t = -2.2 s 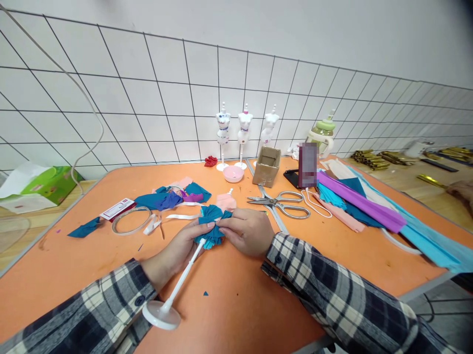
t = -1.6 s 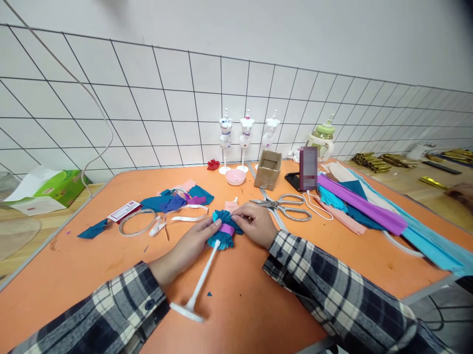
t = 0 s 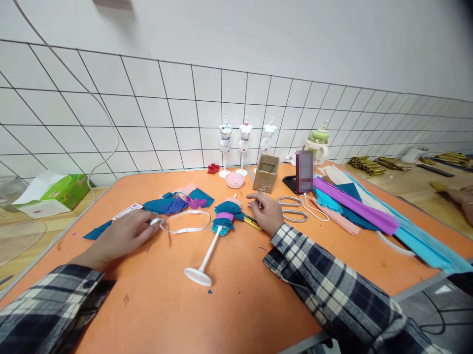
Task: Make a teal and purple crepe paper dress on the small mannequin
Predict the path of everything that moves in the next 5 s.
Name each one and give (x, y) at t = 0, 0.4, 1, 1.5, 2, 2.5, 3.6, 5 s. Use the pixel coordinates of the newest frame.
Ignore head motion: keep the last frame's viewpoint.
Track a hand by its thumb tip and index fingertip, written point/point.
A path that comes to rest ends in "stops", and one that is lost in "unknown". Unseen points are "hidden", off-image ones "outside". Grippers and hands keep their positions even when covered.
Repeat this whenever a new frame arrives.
thin roll of white double-sided tape: (146, 224) (152, 221) (103, 192) (191, 216) (191, 213) (199, 214) (205, 234) (210, 225)
left hand: (161, 209)/(158, 213) (166, 228)/(155, 227) (133, 204)/(132, 186) (195, 237)/(213, 228) (199, 231)/(208, 220) (207, 235)/(211, 227) (214, 239)/(218, 239) (212, 235)/(221, 236)
right hand: (253, 203)/(247, 199) (252, 204)/(245, 199) (251, 204)/(244, 200) (223, 229)/(224, 207) (217, 234)/(211, 229) (217, 230)/(213, 220) (217, 230)/(212, 228) (218, 229)/(215, 228)

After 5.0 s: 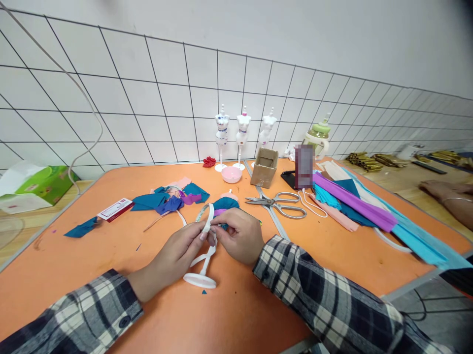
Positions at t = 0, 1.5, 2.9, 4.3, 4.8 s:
small mannequin with teal and purple paper dress: (214, 237) (214, 237) (219, 227) stops
thin roll of white double-sided tape: (204, 222) (196, 222) (138, 200) (147, 208) (147, 208)
left hand: (206, 233)/(216, 233) (201, 232)/(200, 241) (160, 203)/(152, 209) (218, 229)/(219, 219) (217, 226)/(218, 220)
right hand: (213, 227)/(210, 226) (213, 233)/(203, 220) (233, 211)/(224, 206) (230, 221)/(220, 216) (235, 218)/(220, 216)

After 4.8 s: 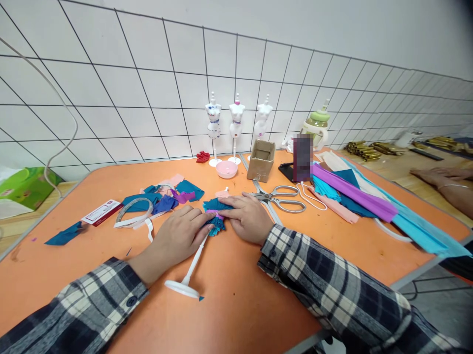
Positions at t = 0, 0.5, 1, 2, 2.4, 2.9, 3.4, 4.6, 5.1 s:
right hand: (231, 216)/(216, 215) (233, 215)/(216, 213) (233, 214)/(218, 214) (228, 219)/(215, 216) (230, 217)/(216, 215) (233, 213)/(217, 214) (234, 213)/(218, 214) (223, 212)/(219, 199) (223, 217)/(214, 213)

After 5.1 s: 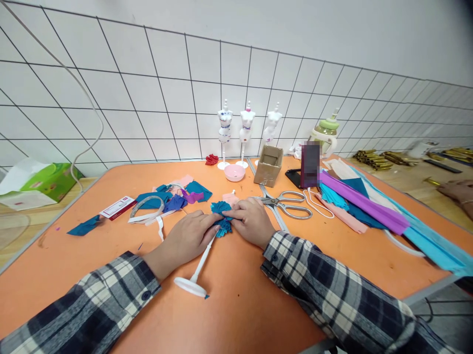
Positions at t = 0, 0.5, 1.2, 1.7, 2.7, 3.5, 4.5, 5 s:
small mannequin with teal and purple paper dress: (220, 226) (218, 226) (218, 226) (217, 227) (211, 217) (224, 219) (225, 225) (226, 225)
left hand: (218, 227)/(221, 221) (217, 228)/(217, 215) (217, 228)/(218, 217) (216, 230)/(214, 213) (210, 220)/(212, 203) (218, 227)/(215, 203) (221, 234)/(229, 217) (223, 236)/(232, 217)
right hand: (230, 218)/(221, 213) (228, 222)/(222, 218) (235, 223)/(227, 217) (232, 226)/(223, 218) (219, 243)/(214, 229) (230, 221)/(228, 197) (232, 208)/(230, 201) (233, 207)/(229, 205)

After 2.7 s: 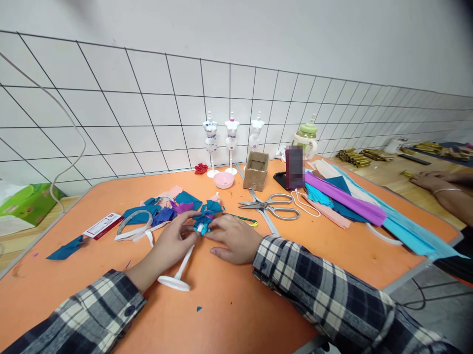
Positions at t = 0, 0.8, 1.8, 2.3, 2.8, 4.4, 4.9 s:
small mannequin with teal and purple paper dress: (200, 227) (212, 228) (217, 234) (216, 235) (217, 235) (214, 237) (212, 252)
left hand: (201, 231)/(202, 213) (209, 236)/(205, 212) (213, 244)/(220, 225) (214, 245)/(223, 225) (214, 245)/(224, 225) (165, 234)/(170, 221) (115, 248)/(106, 241)
right hand: (211, 253)/(205, 239) (221, 229)/(218, 206) (223, 216)/(220, 210) (223, 215)/(220, 214) (224, 218)/(217, 216) (228, 218)/(226, 220) (237, 207)/(233, 197)

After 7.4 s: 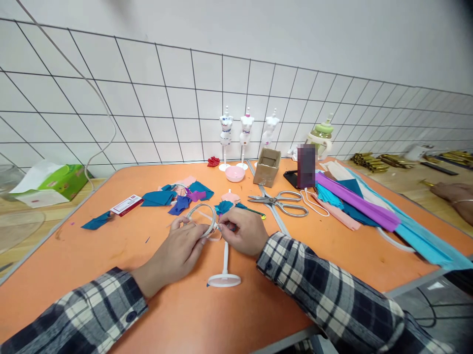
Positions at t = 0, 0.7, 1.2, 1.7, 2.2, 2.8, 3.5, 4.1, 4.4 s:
small mannequin with teal and purple paper dress: (227, 230) (227, 230) (227, 230) (227, 230) (227, 230) (221, 214) (225, 217) (225, 221) (225, 221)
thin roll of white double-sided tape: (201, 221) (199, 224) (203, 229) (192, 219) (162, 208) stops
left hand: (206, 239)/(212, 238) (204, 233)/(202, 242) (206, 239)/(209, 245) (196, 234)/(200, 233) (185, 212)/(187, 201) (219, 221)/(219, 211) (221, 223)/(225, 216) (223, 226)/(229, 214) (221, 225)/(228, 218)
right hand: (221, 226)/(220, 228) (219, 230)/(209, 214) (215, 236)/(215, 236) (218, 231)/(218, 235) (249, 201)/(253, 173) (236, 214)/(232, 216) (233, 211)/(225, 204) (233, 208)/(228, 207) (229, 213)/(224, 213)

